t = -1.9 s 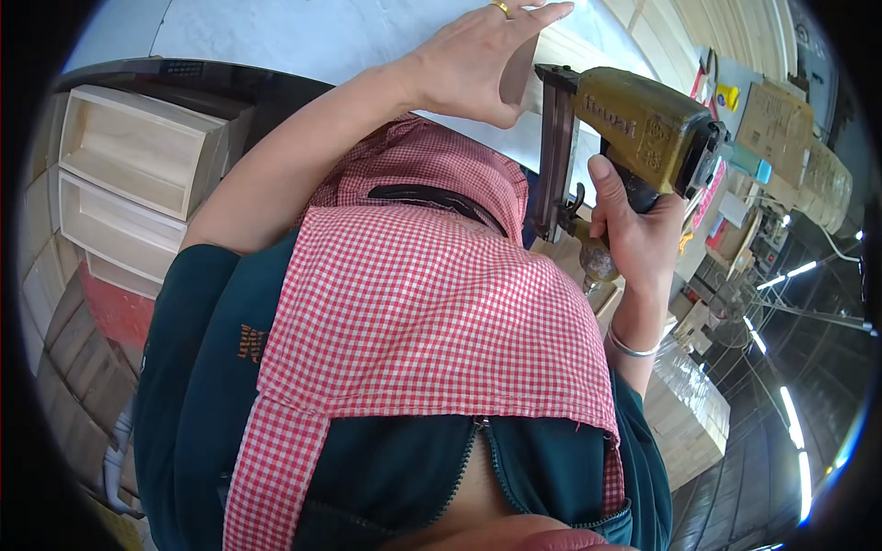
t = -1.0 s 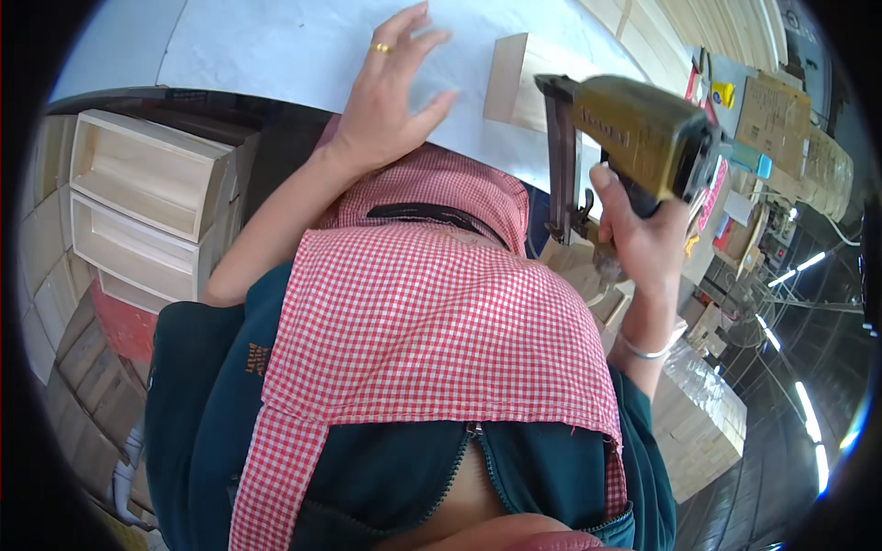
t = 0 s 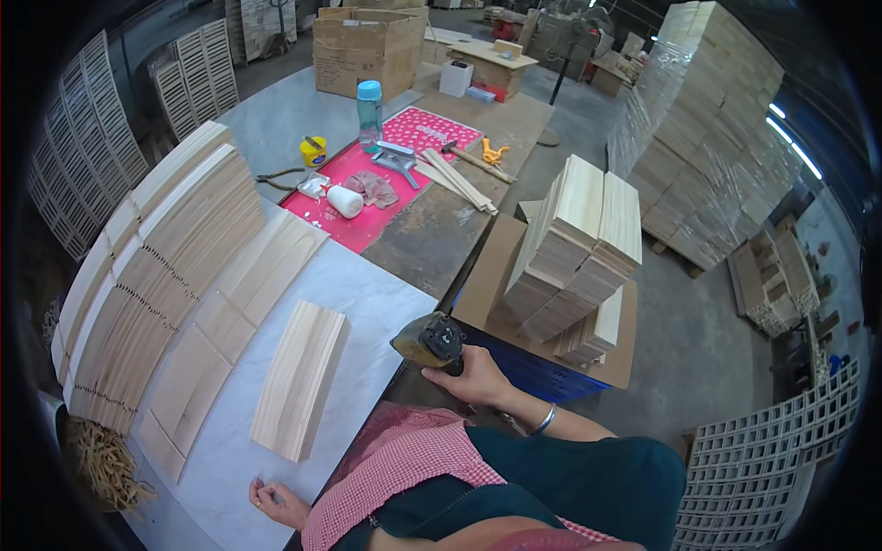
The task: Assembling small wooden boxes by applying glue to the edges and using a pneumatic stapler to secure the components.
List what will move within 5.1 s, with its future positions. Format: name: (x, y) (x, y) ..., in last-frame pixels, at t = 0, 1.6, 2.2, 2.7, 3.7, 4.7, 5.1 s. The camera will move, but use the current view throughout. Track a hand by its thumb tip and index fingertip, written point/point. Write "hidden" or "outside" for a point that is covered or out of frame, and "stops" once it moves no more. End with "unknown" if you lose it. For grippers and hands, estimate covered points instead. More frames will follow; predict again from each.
yellow pneumatic stapler: (431, 344) (420, 358) (420, 360) (419, 361) hidden (429, 370) (468, 357)
left hand: (269, 487)/(270, 485) (264, 488)/(267, 483) (270, 486)/(276, 486) (264, 487)/(267, 483) (264, 486)/(268, 484) (253, 488)/(251, 475) (240, 478)/(236, 467)
right hand: (429, 375)/(434, 359) (421, 390)/(423, 371) stops

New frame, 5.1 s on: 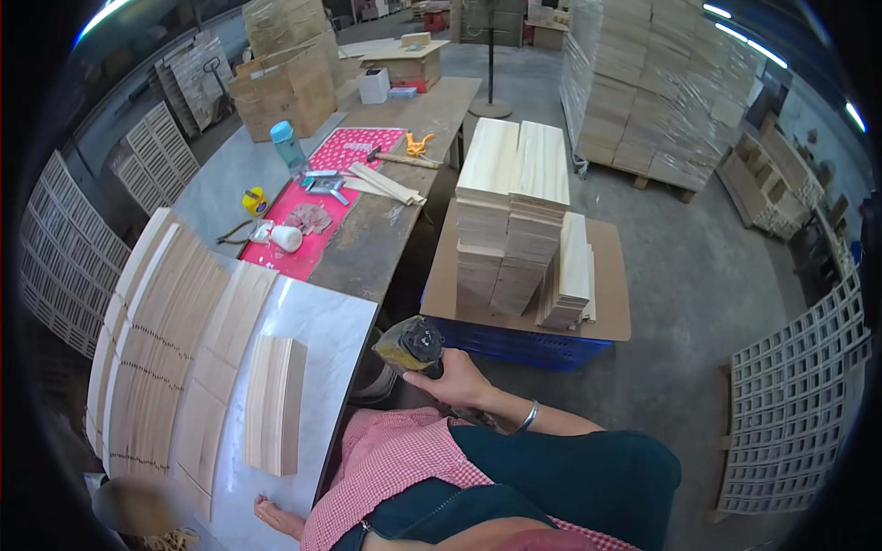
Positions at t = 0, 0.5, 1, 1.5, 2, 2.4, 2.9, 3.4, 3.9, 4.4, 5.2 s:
yellow pneumatic stapler: (412, 349) (433, 342) (429, 346) (427, 349) (420, 350) (418, 352) (423, 347) (447, 340) (454, 338) (430, 355) (458, 349)
right hand: (412, 378)/(413, 360) (429, 368)/(432, 354) (427, 375)/(431, 361) (424, 377)/(429, 363) (420, 378)/(421, 362) (416, 382)/(419, 368) (423, 372)/(432, 371) (447, 360)/(451, 351) (449, 359)/(453, 354) (430, 377)/(440, 371) (451, 372)/(460, 371)

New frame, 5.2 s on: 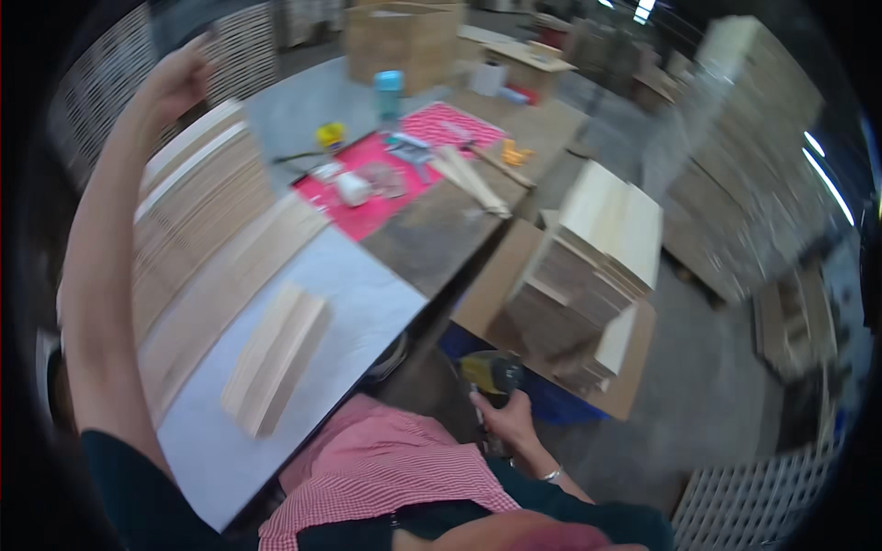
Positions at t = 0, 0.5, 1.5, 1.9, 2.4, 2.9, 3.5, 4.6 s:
yellow pneumatic stapler: (492, 379) (499, 380) (522, 393) (500, 375) (496, 381) (457, 357) (238, 361) (239, 347)
left hand: (211, 58)/(216, 30) (224, 48)/(228, 35) (240, 59)/(243, 52) (360, 267)/(370, 257) (429, 404)/(436, 389) (292, 440)/(300, 444) (262, 393)/(259, 400) (263, 401)/(239, 403)
right hand: (477, 399)/(483, 399) (486, 397)/(491, 396) (487, 401)/(493, 398) (488, 391)/(496, 392) (484, 400)/(493, 396) (452, 377)/(464, 362) (239, 375)/(252, 364) (241, 363)/(252, 352)

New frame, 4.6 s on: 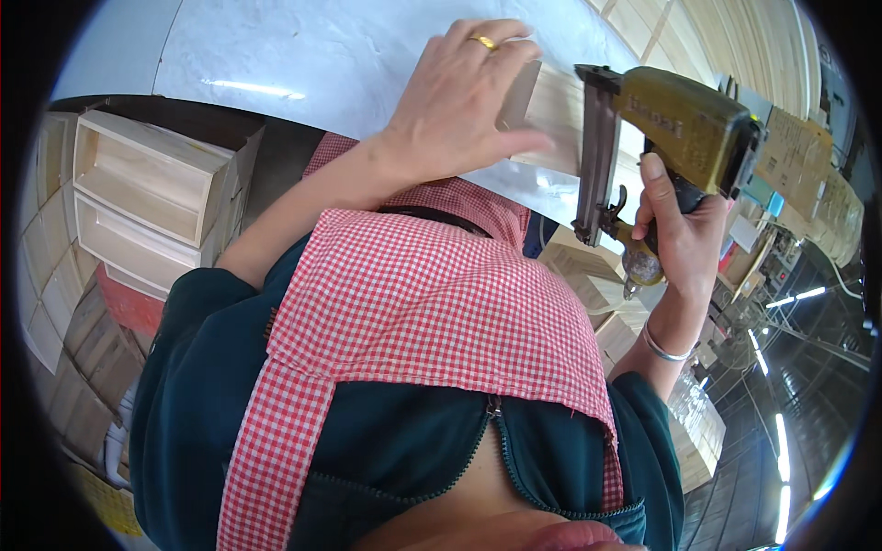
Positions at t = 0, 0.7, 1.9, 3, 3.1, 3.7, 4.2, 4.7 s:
yellow pneumatic stapler: (664, 152) (654, 154) (689, 192) (688, 167) (687, 167) (660, 226) (674, 251) (679, 285)
long wooden box: (579, 121) (565, 123) (576, 128) (565, 130) (568, 130) (569, 124) (595, 119) (586, 56)
left hand: (533, 116)/(521, 72) (516, 152)/(530, 108) (566, 154)/(590, 123) (561, 151)/(581, 123) (563, 149)/(583, 120) (551, 152)/(578, 103) (545, 147)/(603, 99) (535, 52)/(559, 59)
right hand: (646, 157)/(649, 161) (633, 170)/(639, 174) (674, 196)/(675, 197) (670, 177)/(674, 178) (673, 176)/(677, 179) (643, 231)/(657, 234) (643, 204)/(653, 210) (649, 188)/(682, 169)

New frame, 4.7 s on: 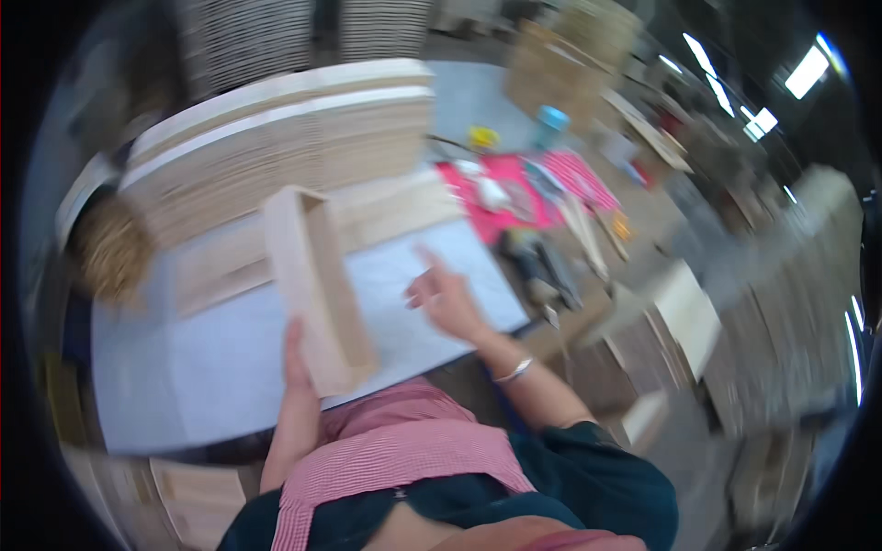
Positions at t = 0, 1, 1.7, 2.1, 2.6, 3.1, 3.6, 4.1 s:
long wooden box: (317, 292) (299, 327) (329, 339) (289, 329) (197, 515) outside stops
left hand: (289, 323)/(316, 307) (256, 346)/(284, 330) (291, 358)/(321, 345) (273, 353)/(268, 333) (216, 537)/(197, 541) outside outside outside
right hand: (415, 283)/(410, 249) (350, 282)/(364, 277) (362, 379)/(367, 378) (339, 359)/(347, 362) (261, 425)/(253, 413) (220, 462)/(214, 448) (225, 453)/(223, 445) (230, 457)/(233, 447)

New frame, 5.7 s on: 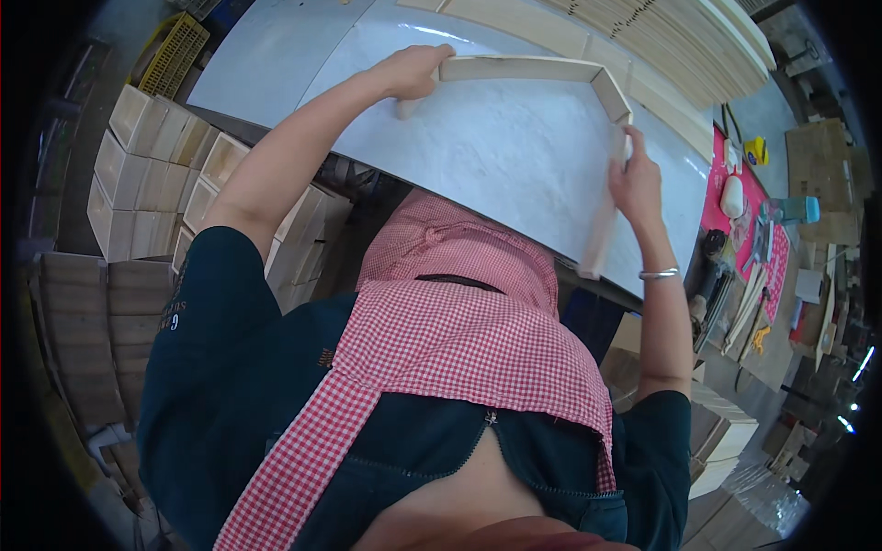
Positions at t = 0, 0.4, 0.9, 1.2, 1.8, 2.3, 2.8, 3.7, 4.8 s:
yellow pneumatic stapler: (714, 275) (714, 275) (714, 275) (714, 275) (714, 275) (714, 275) (709, 267) (595, 257) (590, 254)
grooved folding wooden strip: (540, 72) (544, 124) (553, 142) (553, 140) (553, 145) (555, 147) (574, 139) (608, 144) (600, 115)
left hand: (423, 76)/(433, 71) (468, 86)/(467, 92) (487, 100)/(486, 100) (481, 148)/(477, 93) (470, 166)/(478, 93) (472, 164)/(480, 96) (508, 174)/(497, 125) (537, 179)/(523, 133) (533, 143)/(521, 123)
right hand: (617, 166)/(624, 140) (556, 165)/(569, 157) (523, 166)/(543, 166) (526, 166)/(543, 166) (472, 167)/(461, 142) (505, 178)/(512, 139) (698, 276)/(714, 283) (552, 281)/(570, 264) (547, 283)/(577, 267)

